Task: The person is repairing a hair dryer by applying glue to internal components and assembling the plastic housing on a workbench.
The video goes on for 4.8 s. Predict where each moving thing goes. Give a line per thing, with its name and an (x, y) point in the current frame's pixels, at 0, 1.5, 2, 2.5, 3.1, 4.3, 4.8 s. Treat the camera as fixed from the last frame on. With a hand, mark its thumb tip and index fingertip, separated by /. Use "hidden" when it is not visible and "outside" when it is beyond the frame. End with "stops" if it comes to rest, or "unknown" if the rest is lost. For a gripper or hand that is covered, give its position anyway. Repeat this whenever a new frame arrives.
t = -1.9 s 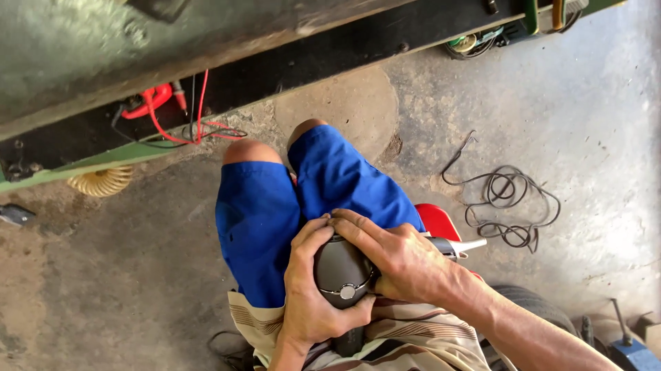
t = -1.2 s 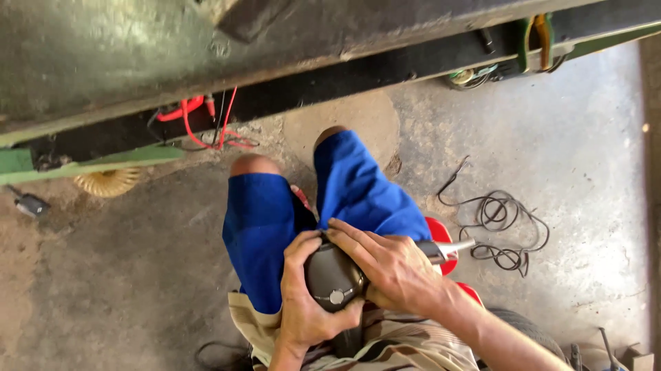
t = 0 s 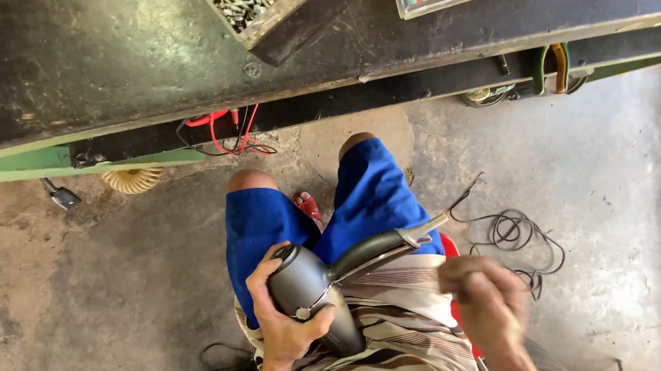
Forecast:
dark gray hair dryer: (322, 289) (310, 289) (321, 281) (327, 281) (326, 287) (378, 283) (361, 285)
left hand: (331, 309)/(283, 263) (319, 308)/(271, 272) (350, 284)/(330, 252) (350, 284)/(343, 256) (348, 290)/(337, 269) (418, 287)/(385, 276) (393, 281)/(368, 280)
right hand: (466, 280)/(448, 276) (384, 259)/(352, 238) (384, 267)/(352, 243) (398, 233)/(381, 244) (395, 234)/(381, 246) (459, 223)/(425, 225) (439, 215)/(414, 223)

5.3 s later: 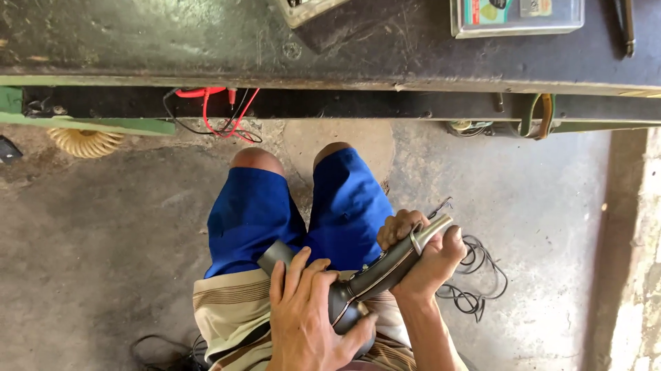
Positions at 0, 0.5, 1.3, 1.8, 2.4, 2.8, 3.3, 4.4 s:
dark gray hair dryer: (339, 299) (338, 292) (341, 279) (348, 279) (341, 282) (344, 282) (344, 287) (276, 227)
left hand: (371, 317)/(341, 280) (366, 316)/(341, 281) (362, 335)/(347, 263) (365, 344)/(354, 266) (362, 337)/(349, 269) (365, 342)/(351, 269) (365, 343)/(352, 274) (245, 253)/(230, 239)
right hand: (454, 228)/(406, 238) (463, 237)/(404, 239) (476, 229)/(413, 236) (387, 297)/(412, 276) (358, 288)/(374, 255) (365, 293)/(393, 244) (423, 280)/(416, 235) (370, 167)/(373, 187)

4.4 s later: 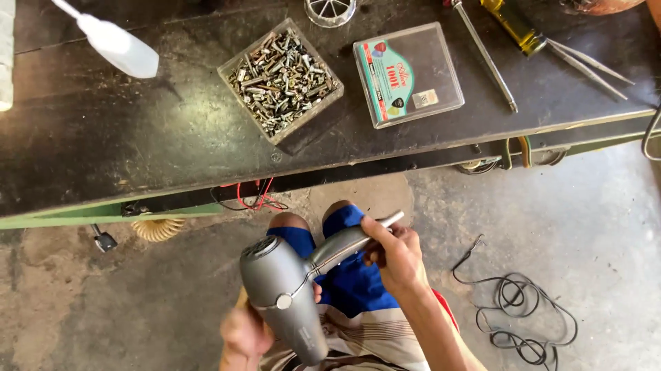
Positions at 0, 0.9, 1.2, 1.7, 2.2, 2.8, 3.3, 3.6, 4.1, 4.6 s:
dark gray hair dryer: (295, 280) (329, 316) (350, 325) (361, 337) (397, 341) (403, 350) (425, 352) (428, 359) (430, 358) (422, 353)
left hand: (274, 307)/(263, 296) (312, 343)/(324, 302) outside/(324, 287) (377, 361)/(344, 295) outside/(391, 295) outside/(378, 320) outside/(404, 316) outside/(406, 318) outside/(405, 320) outside/(430, 332)
right hand: (364, 220)/(370, 236) (402, 299)/(400, 268) (431, 319)/(415, 288) (449, 345)/(434, 314) (443, 307)/(430, 259) (375, 319)/(372, 301) (407, 315)/(407, 318) (417, 320)/(413, 320) (424, 318)/(420, 319) (426, 359)/(414, 321)

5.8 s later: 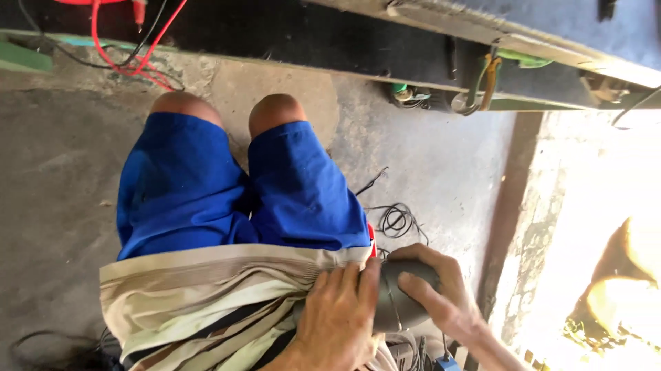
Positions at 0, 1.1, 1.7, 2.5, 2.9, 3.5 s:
dark gray hair dryer: (388, 299) (364, 287) (370, 297) (350, 261) (293, 241) (253, 227)
left hand: (369, 325)/(373, 257) (395, 325)/(368, 240) (380, 330)/(375, 246) (349, 308)/(335, 178) unknown
right hand: (398, 282)/(386, 261) (390, 249)/(374, 225) (630, 248)/(641, 213) (595, 201)/(501, 148) (484, 177)/(483, 149) (361, 193)/(346, 163)

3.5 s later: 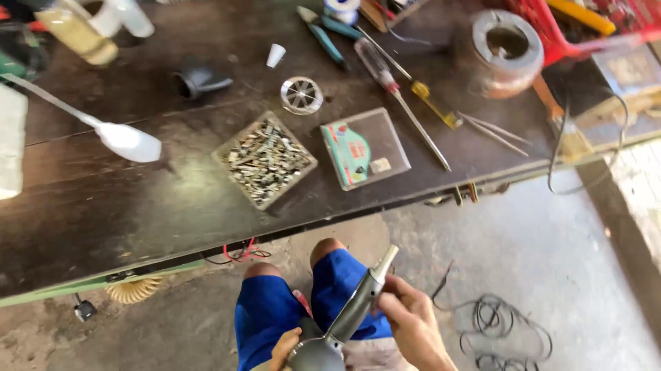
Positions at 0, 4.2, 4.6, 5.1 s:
dark gray hair dryer: (326, 346) (315, 307) (320, 313) (332, 320)
left hand: (299, 346)/(301, 333) (320, 291)/(316, 270) (325, 284)/(318, 265) (339, 286)/(332, 282)
right hand: (378, 300)/(366, 280) (360, 183)/(360, 174) (378, 302)/(366, 284) (361, 294)/(361, 291)

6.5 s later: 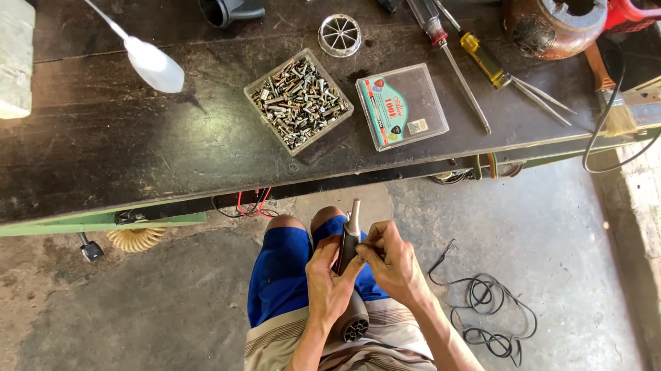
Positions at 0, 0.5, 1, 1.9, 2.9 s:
dark gray hair dryer: (349, 289) (347, 285) (344, 282) (319, 271) (322, 279)
left hand: (363, 252)/(356, 239) (360, 256)/(353, 254) (357, 250)/(353, 235) (308, 237)/(311, 233) (304, 238)/(307, 241)
right hand: (363, 248)/(372, 240) (350, 251)/(358, 242) (362, 243)/(355, 239) (526, 126)/(540, 119) (597, 231)/(587, 218)

